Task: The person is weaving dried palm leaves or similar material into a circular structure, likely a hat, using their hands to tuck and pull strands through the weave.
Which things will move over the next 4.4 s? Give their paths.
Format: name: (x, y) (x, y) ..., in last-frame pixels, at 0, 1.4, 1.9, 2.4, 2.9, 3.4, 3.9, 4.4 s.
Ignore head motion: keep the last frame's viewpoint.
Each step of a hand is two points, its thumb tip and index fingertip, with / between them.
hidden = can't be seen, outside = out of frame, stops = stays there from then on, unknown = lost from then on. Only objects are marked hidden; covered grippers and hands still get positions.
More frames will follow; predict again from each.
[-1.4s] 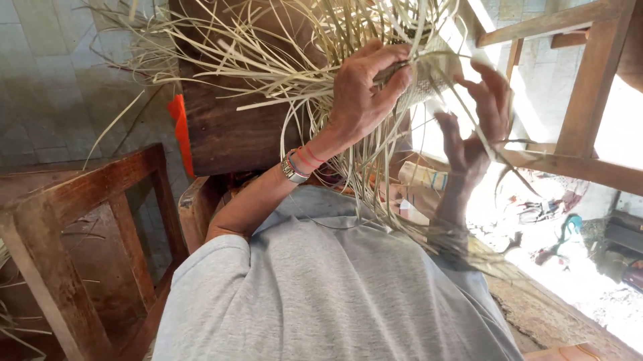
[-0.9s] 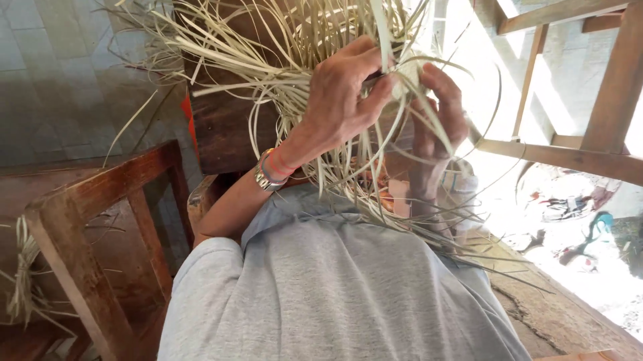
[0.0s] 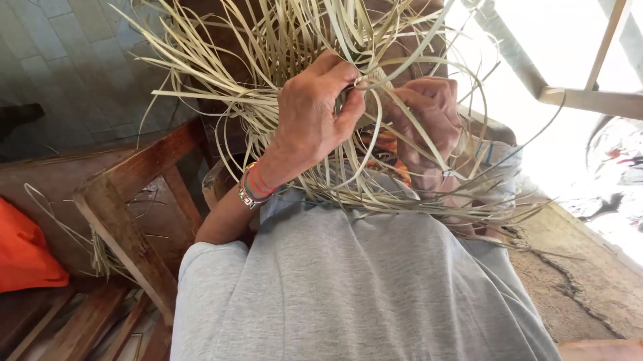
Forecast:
partly woven palm-leaf basket with loose strands: (352, 90) (344, 111) (339, 125) (347, 75) (355, 14) (356, 2) outside outside
left hand: (356, 88)/(355, 87) (351, 105)/(344, 110) (372, 106)/(354, 119) unknown
right hand: (390, 101)/(387, 95) (355, 137)/(362, 124) (315, 210)/(311, 168) (322, 200)/(315, 160) (426, 58)/(425, 47) (387, 38)/(391, 34) (367, 38)/(379, 34) (372, 44)/(384, 32)

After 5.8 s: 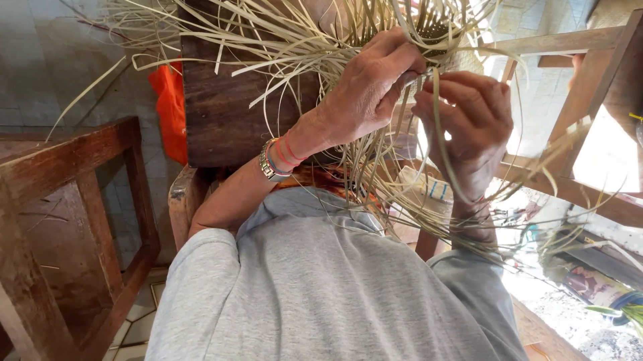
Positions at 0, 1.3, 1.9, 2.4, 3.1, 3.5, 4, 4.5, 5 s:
partly woven palm-leaf basket with loose strands: (422, 50) (411, 58) (419, 49) (426, 46) (414, 71) (418, 68) (414, 69) (423, 72) (413, 66)
left hand: (407, 74)/(417, 73) (430, 87)/(431, 80) (430, 73)/(429, 68) (438, 64)/(434, 68) (448, 99)/(450, 92) (433, 92)/(440, 81) (439, 98)/(450, 82) (441, 89)/(443, 92) (450, 93)/(462, 78)
right hand: (414, 92)/(423, 97) (457, 95)/(462, 98) (446, 78)/(451, 84) (447, 122)/(444, 131) (479, 96)/(472, 101) (460, 109)/(467, 99) (461, 76)/(469, 80) (443, 153)/(444, 162) (454, 109)/(452, 112)

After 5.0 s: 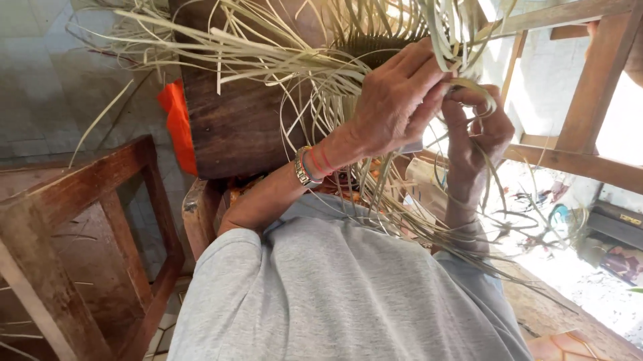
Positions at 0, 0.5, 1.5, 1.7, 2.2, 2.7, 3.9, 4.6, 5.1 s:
partly woven palm-leaf basket with loose strands: (402, 58) (395, 82) (390, 104) (396, 107) (390, 109) (394, 94) (390, 82) (384, 91) (390, 89)
left hand: (443, 82)/(454, 65) (438, 114)/(443, 102) (420, 127)/(424, 124) (418, 128)/(416, 129) (414, 127)/(412, 131) (424, 128)/(419, 113) (401, 91)/(404, 87) (430, 108)/(431, 88) (431, 115)/(425, 112)
right hand: (449, 98)/(446, 101) (465, 117)/(462, 117) (421, 141)/(428, 137) (436, 167)/(442, 163) (559, 214)/(476, 238) (518, 176)/(505, 169) (612, 282)/outside (426, 118)/(429, 94) (454, 106)/(458, 108)

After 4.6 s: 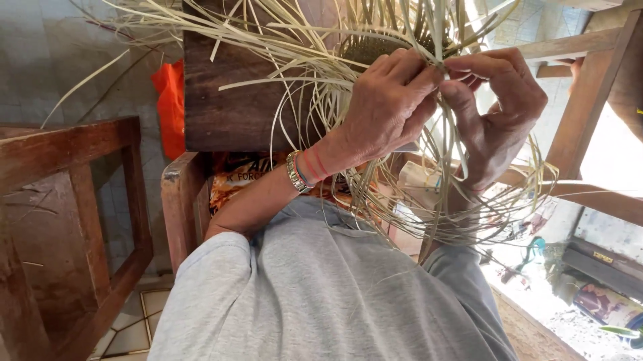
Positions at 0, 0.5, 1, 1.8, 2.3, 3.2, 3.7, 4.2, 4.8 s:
partly woven palm-leaf basket with loose strands: (402, 60) (406, 63) (412, 64) (404, 65) (402, 69) (403, 65) (407, 63) (407, 70) (410, 81)
left hand: (444, 87)/(448, 64) (445, 93)/(439, 89) (448, 94)/(434, 105) (412, 97)/(429, 96) (399, 100)/(396, 107) (413, 98)/(412, 91) (417, 92)/(417, 78) (437, 99)/(426, 94) (448, 118)/(435, 107)
right hand: (447, 81)/(449, 63) (470, 83)/(473, 87) (427, 149)/(438, 142) (446, 98)/(441, 96) (440, 101)/(449, 107) (439, 92)/(437, 91) (431, 132)/(435, 114) (454, 136)/(441, 143) (421, 132)/(422, 131)

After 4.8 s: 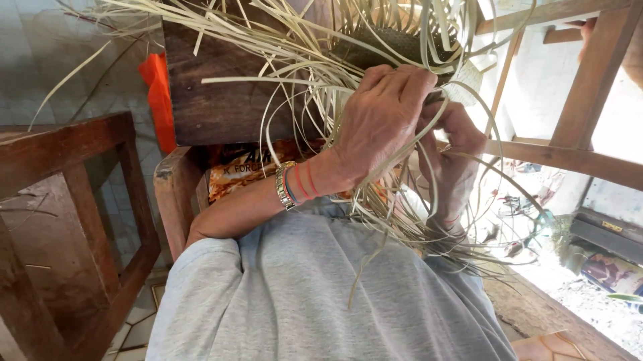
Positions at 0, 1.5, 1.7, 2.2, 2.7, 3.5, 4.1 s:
left hand: (445, 99)/(429, 88) (436, 81)/(435, 88) (436, 85)/(436, 80) (436, 95)/(437, 93) (426, 105)/(440, 89) (439, 89)/(443, 78) (430, 110)/(448, 87)
right hand: (416, 115)/(417, 114) (445, 141)/(448, 159) (448, 116)/(449, 115) (440, 127)/(436, 129) (499, 110)/(503, 110) (459, 113)/(471, 110) (493, 115)/(486, 129)

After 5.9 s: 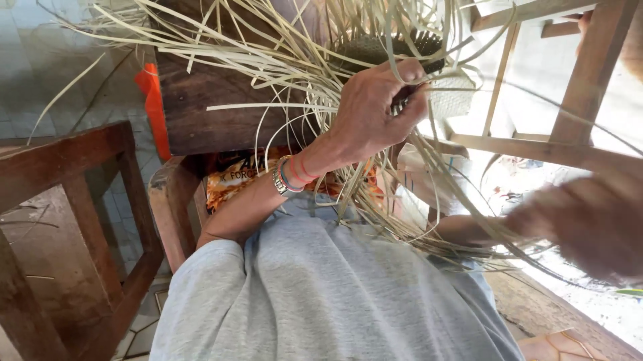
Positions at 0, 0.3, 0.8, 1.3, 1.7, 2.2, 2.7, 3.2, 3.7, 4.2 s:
partly woven palm-leaf basket with loose strands: (402, 68) (395, 66) (391, 61) (392, 62) (392, 62) (389, 57) (386, 52) stops
left hand: (423, 92)/(416, 98) (422, 98)/(434, 88) (431, 95)/(442, 82) (424, 114)/(405, 106) (421, 112)/(391, 122) (414, 81)/(417, 58) (418, 88)/(415, 91) (417, 85)/(417, 77) (399, 68)/(402, 60) (404, 57)/(394, 52)
right hand: (529, 221)/(555, 220) (462, 80)/(466, 79) (436, 85)/(451, 70) (435, 38)/(433, 54) (450, 20)/(440, 26) (419, 70)/(432, 68) (413, 67)/(425, 59) (416, 63)/(422, 60) (412, 62)/(421, 48) (411, 69)/(434, 58)

